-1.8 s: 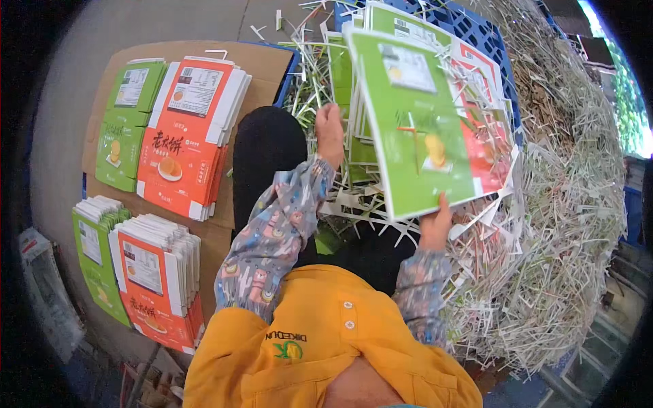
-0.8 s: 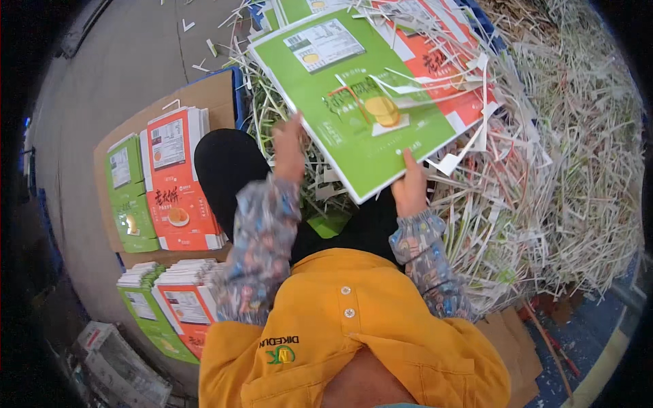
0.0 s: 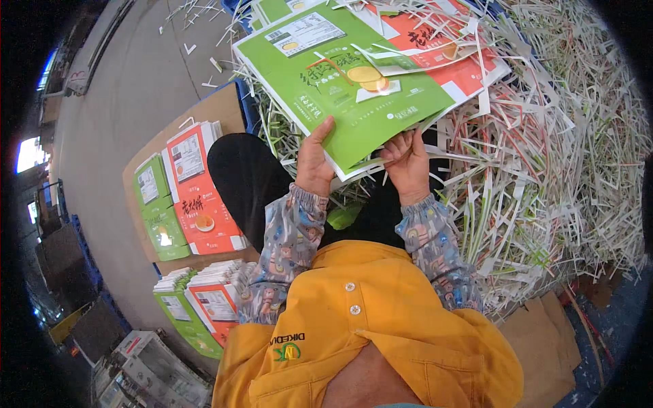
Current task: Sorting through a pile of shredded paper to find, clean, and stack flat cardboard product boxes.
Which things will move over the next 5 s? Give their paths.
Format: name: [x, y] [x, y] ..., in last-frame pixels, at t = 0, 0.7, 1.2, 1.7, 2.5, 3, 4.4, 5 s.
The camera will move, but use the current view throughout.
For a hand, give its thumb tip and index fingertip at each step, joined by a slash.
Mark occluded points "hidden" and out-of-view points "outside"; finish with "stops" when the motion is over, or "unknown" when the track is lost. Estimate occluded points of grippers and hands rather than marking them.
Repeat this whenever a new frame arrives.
bundle of flat green cardboard boxes: [342, 80] [350, 85] [348, 81] [350, 69] [356, 75] [357, 84] [366, 63] [367, 82]
bundle of flat orange-red cardboard boxes: [439, 43] [430, 40] [427, 40] [427, 21] [423, 30] [416, 30] [417, 24] [412, 27]
left hand: [330, 121]/[336, 112] [358, 132]/[358, 120] [361, 139]/[367, 129] [365, 162]/[372, 152] [322, 113]/[329, 104] [306, 101]/[317, 98] [299, 135]/[308, 139] [261, 101]/[269, 104]
right hand: [422, 129]/[412, 142] [420, 133]/[432, 134] [426, 111]/[412, 105] [421, 86]/[418, 82] [441, 100]/[439, 93] [448, 111]/[442, 105] [471, 125]/[467, 115] [454, 124]/[445, 116]

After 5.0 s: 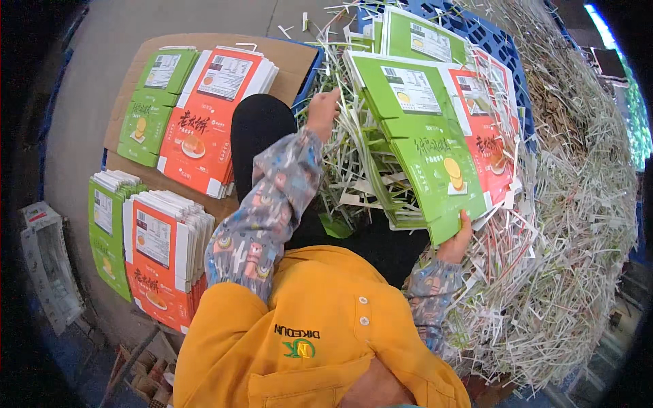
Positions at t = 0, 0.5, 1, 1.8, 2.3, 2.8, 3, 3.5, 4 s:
bundle of flat green cardboard boxes: [423, 143] [415, 155] [413, 156] [411, 151] [402, 165] [399, 144] [391, 139] [384, 124] [389, 115]
bundle of flat orange-red cardboard boxes: [484, 133] [483, 137] [483, 142] [481, 143] [479, 139] [481, 149] [474, 150] [471, 151] [488, 150]
left hand: [339, 90]/[337, 96] [353, 69]/[355, 74] [356, 59]/[353, 64] [376, 46]/[359, 44] [357, 31]/[357, 25] [348, 149]/[360, 164] [358, 171]/[357, 158] [339, 148]/[342, 138] [338, 121]/[341, 116]
right hand: [464, 213]/[458, 203] [453, 221]/[447, 214] [449, 228]/[444, 219] [440, 223]/[438, 214] [443, 233]/[435, 222] [417, 207]/[411, 197] [400, 206]/[390, 199] [468, 200]/[463, 194] [468, 203]/[469, 194]

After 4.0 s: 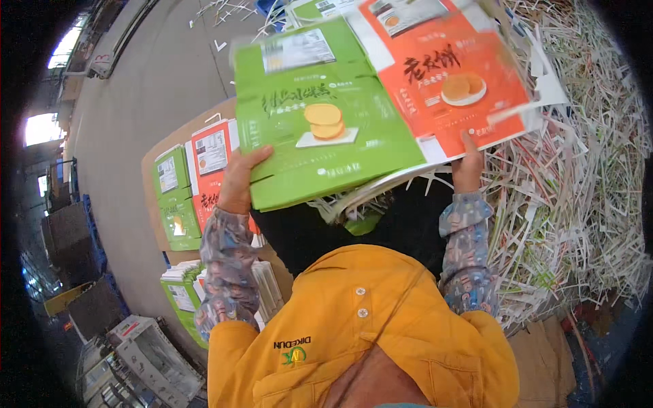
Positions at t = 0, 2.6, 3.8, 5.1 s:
bundle of flat green cardboard boxes: [316, 110] [293, 113] [181, 166] [350, 68]
bundle of flat orange-red cardboard boxes: [437, 66] [426, 83] [434, 81] [432, 98]
left hand: [272, 151]/[279, 142] [230, 150]/[235, 141] [127, 247]/[128, 230] [249, 102]/[220, 79]
right hand: [466, 132]/[465, 120] [364, 71]/[366, 53] [376, 75]/[378, 57] [469, 45]/[469, 33]

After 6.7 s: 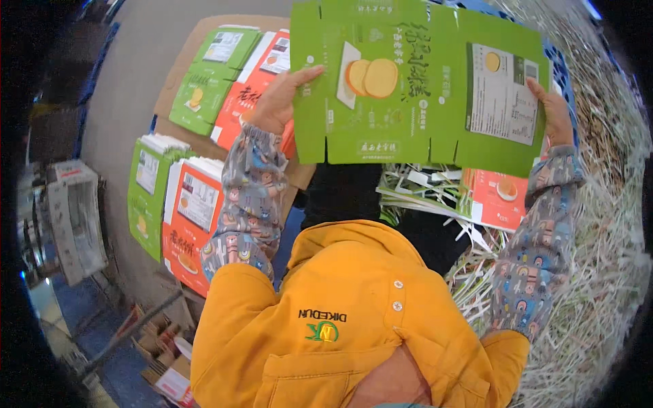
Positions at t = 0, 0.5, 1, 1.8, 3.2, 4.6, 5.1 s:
bundle of flat green cardboard boxes: [418, 87] [337, 105] [163, 67] [216, 79] [222, 74] stops
bundle of flat orange-red cardboard boxes: [502, 189] [502, 189] [502, 189] [502, 189] [502, 189] [480, 159] [499, 172]
left hand: [315, 73]/[323, 71] [281, 160]/[285, 143] [160, 120]/[153, 118] [204, 124]/[203, 126] [280, 64]/[276, 58] [443, 165]/[442, 164] [465, 186]/[468, 191]
right hand: [526, 78]/[519, 79] [421, 28]/[429, 32] unknown

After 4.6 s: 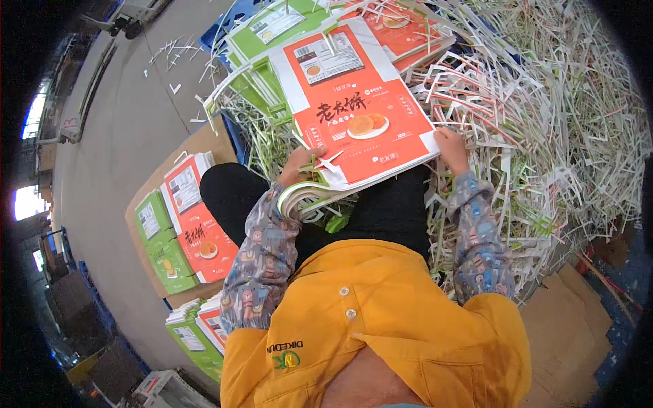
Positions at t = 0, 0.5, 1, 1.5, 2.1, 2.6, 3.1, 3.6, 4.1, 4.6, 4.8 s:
bundle of flat orange-red cardboard boxes: [347, 104] [362, 98] [365, 95] [373, 91] [366, 91] [362, 80] [372, 87] [373, 89] [386, 93] [396, 88] [399, 89]
left hand: [322, 146]/[325, 145] [341, 147]/[353, 144] [362, 143]/[365, 141] [346, 132]/[357, 125] [339, 124]/[352, 117] [335, 113]/[340, 108] [358, 124]/[365, 123] [360, 157]/[361, 166] [326, 167]/[322, 167] [293, 197]/[294, 176] [301, 123]/[294, 104]
right hand: [439, 131]/[436, 132] [439, 128]/[435, 122] [430, 143]/[420, 148] [442, 141]/[427, 144] [446, 147]/[433, 146] [463, 120]/[468, 122] [429, 112]/[417, 109] [418, 114]/[416, 110] [447, 109]/[443, 105] [468, 113]/[462, 109] [455, 116]/[453, 110]

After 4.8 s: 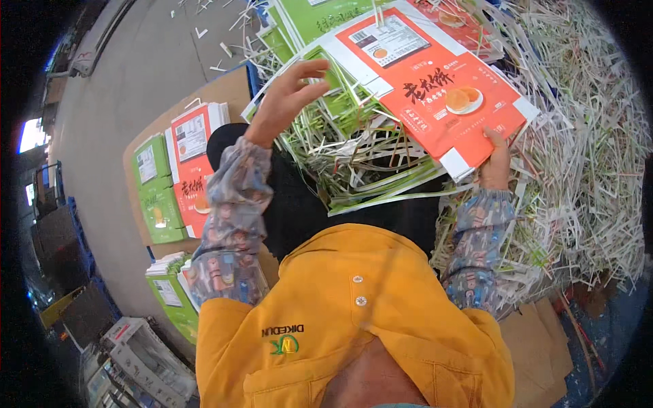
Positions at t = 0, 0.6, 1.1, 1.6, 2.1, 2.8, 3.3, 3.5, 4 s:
bundle of flat orange-red cardboard boxes: [434, 86] [424, 86] [426, 86] [441, 88] [434, 86] [413, 92] [420, 87] [419, 89] [424, 79]
left hand: [333, 97]/[327, 75] [367, 106]/[363, 102] [370, 111]/[360, 117] [304, 118]/[305, 112] [380, 102]/[373, 78] [348, 134]/[352, 130] [353, 106]/[347, 116] [381, 118]/[375, 132] [356, 101]/[372, 107]
right hand: [485, 129]/[483, 122] [479, 130]/[477, 123] [482, 129]/[480, 121] [502, 131]/[496, 125] [497, 131]/[495, 123] [482, 130]/[478, 123] [489, 129]/[484, 121] [488, 128]/[483, 120] [496, 129]/[491, 120]

